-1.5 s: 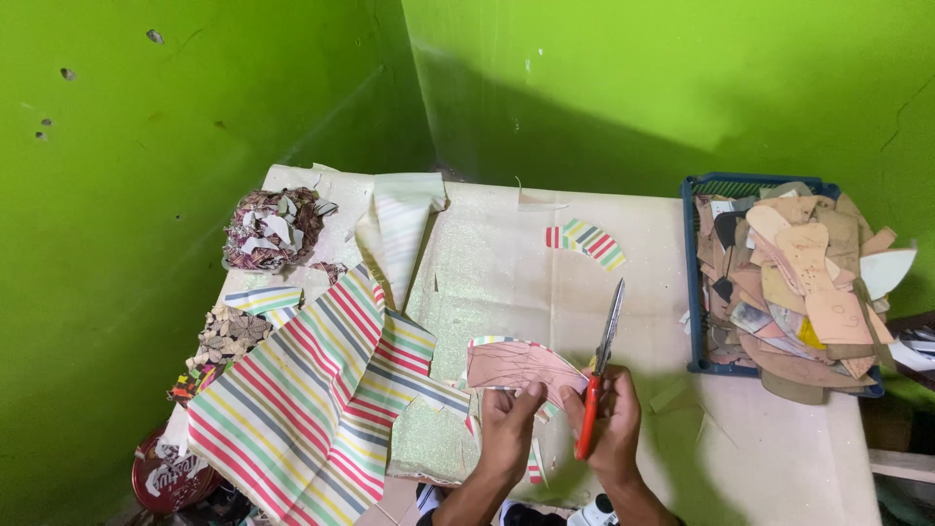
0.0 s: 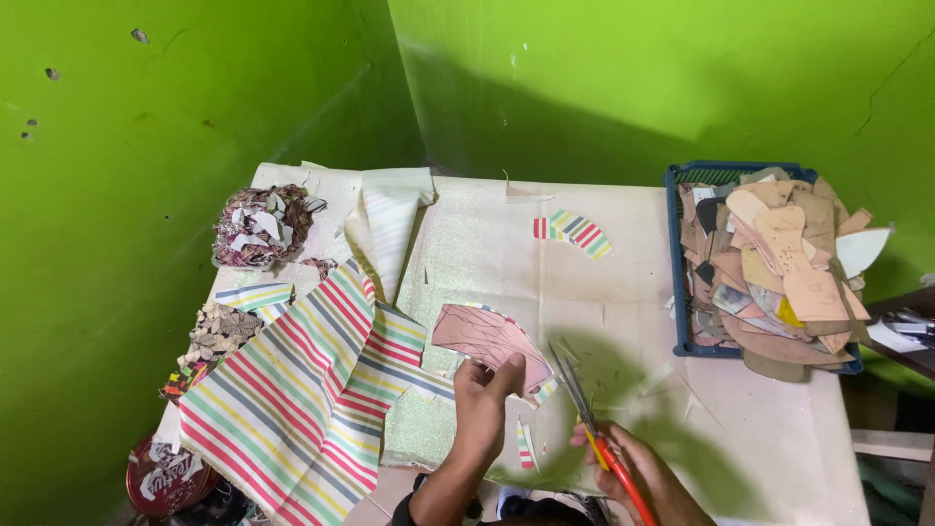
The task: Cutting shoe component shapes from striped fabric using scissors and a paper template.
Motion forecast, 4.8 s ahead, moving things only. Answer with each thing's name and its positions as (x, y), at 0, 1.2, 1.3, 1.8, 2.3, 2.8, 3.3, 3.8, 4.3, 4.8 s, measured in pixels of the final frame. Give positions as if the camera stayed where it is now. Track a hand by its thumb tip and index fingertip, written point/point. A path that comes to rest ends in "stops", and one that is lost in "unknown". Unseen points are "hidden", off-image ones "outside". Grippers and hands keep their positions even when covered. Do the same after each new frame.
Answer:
scissors with red and yellow handles: (592, 431) (597, 461) (597, 460) (590, 458) (587, 457) (583, 456) (579, 451) stops
pink paper template with striped fabric piece: (492, 343) (514, 373) (514, 373) (508, 371) (505, 375) (504, 375) (505, 375) (503, 376) (510, 382) (511, 385)
left hand: (517, 359)/(515, 372) (541, 391)/(542, 414) (542, 393)/(542, 414) (537, 394)/(539, 409) (533, 398)/(537, 415) (532, 396)/(534, 406) (530, 396)/(533, 400) (528, 395)/(530, 394) (538, 405)/(536, 415) (539, 407)/(537, 413)
right hand: (603, 438)/(580, 441) (607, 497)/(571, 464) (611, 497)/(574, 466) (594, 493)/(580, 478) (597, 489)/(575, 474) (589, 500)/(575, 478) (576, 495)/(574, 469) (576, 491)/(582, 469) (589, 488)/(569, 466) (588, 495)/(575, 473)

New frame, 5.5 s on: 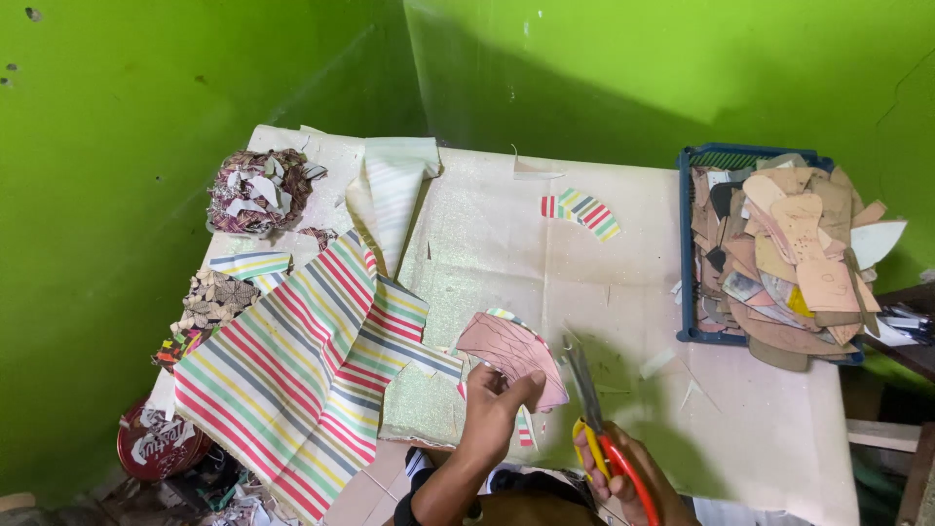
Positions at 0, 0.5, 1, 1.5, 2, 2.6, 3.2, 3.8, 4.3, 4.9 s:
scissors with red and yellow handles: (598, 430) (618, 374) (607, 373) (593, 396) (585, 415) (581, 416) (582, 417) (582, 427) stops
pink paper template with striped fabric piece: (513, 354) (535, 361) (537, 364) (527, 357) (536, 360) (529, 361) (530, 365) (526, 372) stops
left hand: (539, 379)/(535, 378) (559, 384)/(559, 378) (551, 368)/(555, 369) (533, 355)/(537, 352) (543, 354)/(543, 356) (535, 356)/(535, 362) (539, 362)/(540, 366) (533, 370)/(538, 365) (536, 373)/(541, 373) (537, 373)/(542, 375)
right hand: (616, 482)/(576, 443) (583, 407)/(590, 381) (577, 406)/(582, 402) (581, 425)/(583, 406) (586, 456)/(574, 433) (583, 453)/(571, 436) (577, 460)/(574, 436) (588, 476)/(578, 444) (594, 479)/(579, 447) (577, 473)/(584, 450)

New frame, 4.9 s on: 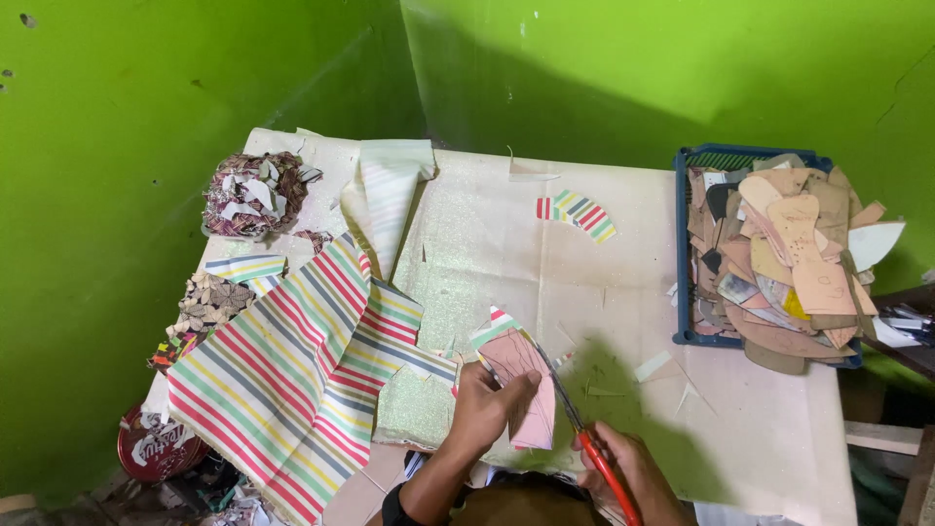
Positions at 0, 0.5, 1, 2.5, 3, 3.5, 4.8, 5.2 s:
scissors with red and yellow handles: (580, 430) (582, 427) (584, 424) (519, 402) (475, 455) (478, 462) (445, 426) (445, 422)
pink paper template with striped fabric piece: (524, 378) (529, 385) (534, 390) (464, 405) (364, 388) (352, 388) stops
left hand: (532, 376)/(537, 378) (542, 385)/(543, 393) (545, 388)/(547, 393) (456, 379)/(464, 369) (362, 358)/(375, 350) (352, 359)/(365, 351) stops
right hand: (573, 476)/(580, 453) (589, 483)/(588, 464) (588, 482)/(592, 457) (485, 431)/(502, 408) (455, 503)/(465, 460) (486, 491)/(488, 472) (429, 463)/(450, 417) (435, 453)/(445, 420)

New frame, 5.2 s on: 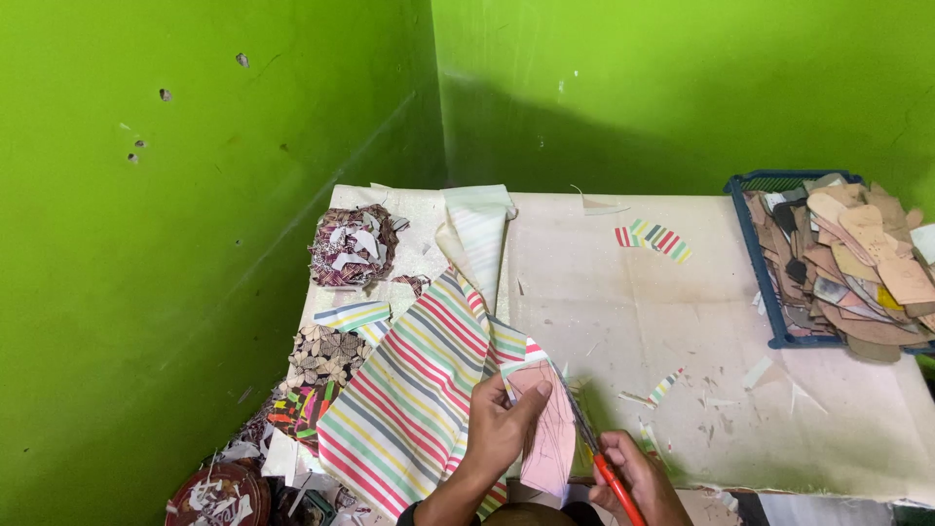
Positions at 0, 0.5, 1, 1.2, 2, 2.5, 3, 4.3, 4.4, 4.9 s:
scissors with red and yellow handles: (595, 450) (593, 444) (594, 443) (597, 444) (604, 444) (611, 455) (611, 442) (613, 432) (619, 430) (653, 391)
pink paper template with striped fabric piece: (545, 419) (543, 420) (543, 422) (543, 423) (541, 414) (556, 419) (575, 430) (569, 432) (568, 435) (590, 459)
left hand: (546, 386)/(551, 382) (543, 386)/(550, 387) (547, 389)/(554, 390) (547, 391)/(555, 389) (543, 385)/(549, 379) (563, 387)/(562, 368) (585, 398)/(584, 381) (582, 402)/(581, 383) (582, 404)/(582, 384) (625, 437)/(622, 420)
right hand: (595, 483)/(590, 449) (600, 454)/(592, 443) (579, 490)/(594, 439) (579, 489)/(595, 441) (612, 491)/(599, 441) (620, 470)/(610, 457) (627, 445)/(611, 442) (605, 486)/(609, 433) (604, 478)/(612, 434) (633, 418)/(643, 386)

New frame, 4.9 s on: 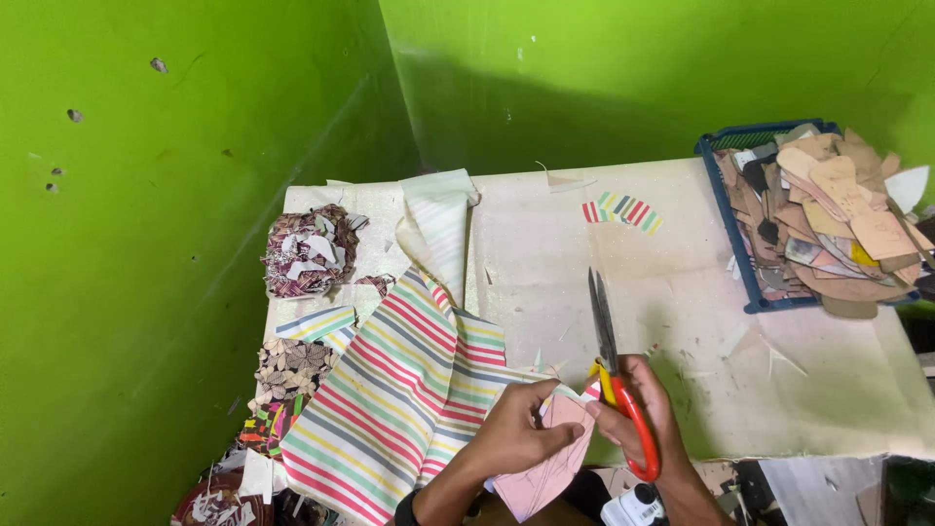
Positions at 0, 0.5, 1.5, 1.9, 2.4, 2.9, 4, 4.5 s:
scissors with red and yellow handles: (614, 376) (657, 382) (804, 322) (787, 330) (778, 331) (723, 387) (737, 389) (728, 392)
pink paper template with striped fabric piece: (549, 453) (611, 451) (731, 359) (699, 360) (674, 352) (663, 331) (689, 344) (667, 350)
left hand: (578, 431)/(577, 412) (650, 435)/(642, 421) (726, 396)/(742, 355) (730, 363)/(725, 348) (716, 348)/(697, 339) (711, 326)/(673, 310) (734, 340)/(716, 326) (710, 345)/(684, 338)
right hand: (594, 405)/(604, 371) (644, 418)/(652, 384) (774, 348)/(785, 329) (756, 351)/(774, 330) (752, 350)/(756, 336) (732, 410)/(709, 383) (739, 419)/(727, 391) (730, 415)/(722, 401)

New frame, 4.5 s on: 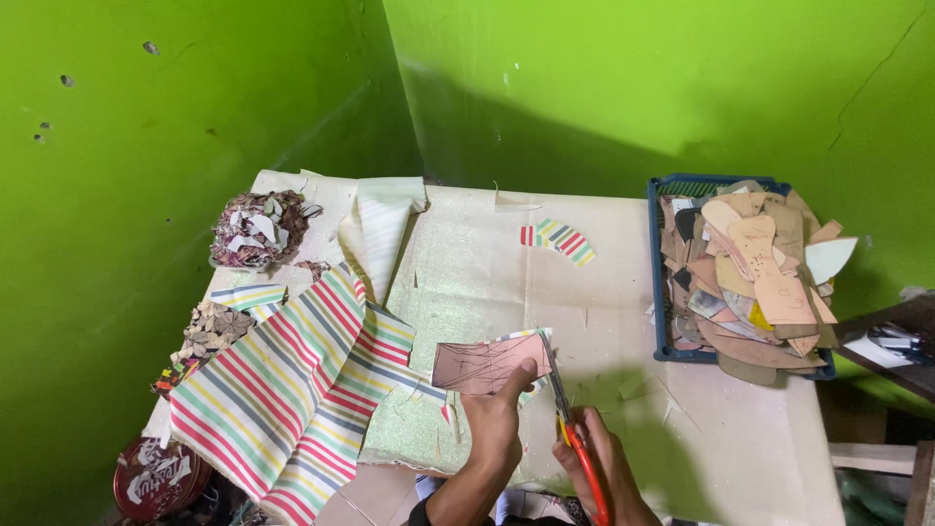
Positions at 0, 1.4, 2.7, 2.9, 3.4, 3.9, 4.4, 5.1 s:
scissors with red and yellow handles: (567, 421) (536, 439) (547, 410) (575, 438) (554, 463) (547, 462) (548, 455) (549, 448)
pink paper template with striped fabric piece: (492, 362) (455, 397) (484, 399) (461, 380) (467, 371) (471, 376) (469, 372) (472, 368)
left hand: (530, 364)/(516, 356) (493, 403)/(485, 391) (502, 431)/(500, 422) (482, 415)/(482, 402) (488, 402)/(485, 398) (493, 408)/(490, 404) (491, 401)/(489, 395) (491, 395)/(488, 389)
right hand: (555, 441)/(565, 430) (517, 468)/(540, 441) (522, 430)/(538, 409) (570, 462)/(554, 442) (555, 508)/(550, 471) (570, 501)/(541, 470) (555, 492)/(537, 464) (551, 489)/(550, 456)

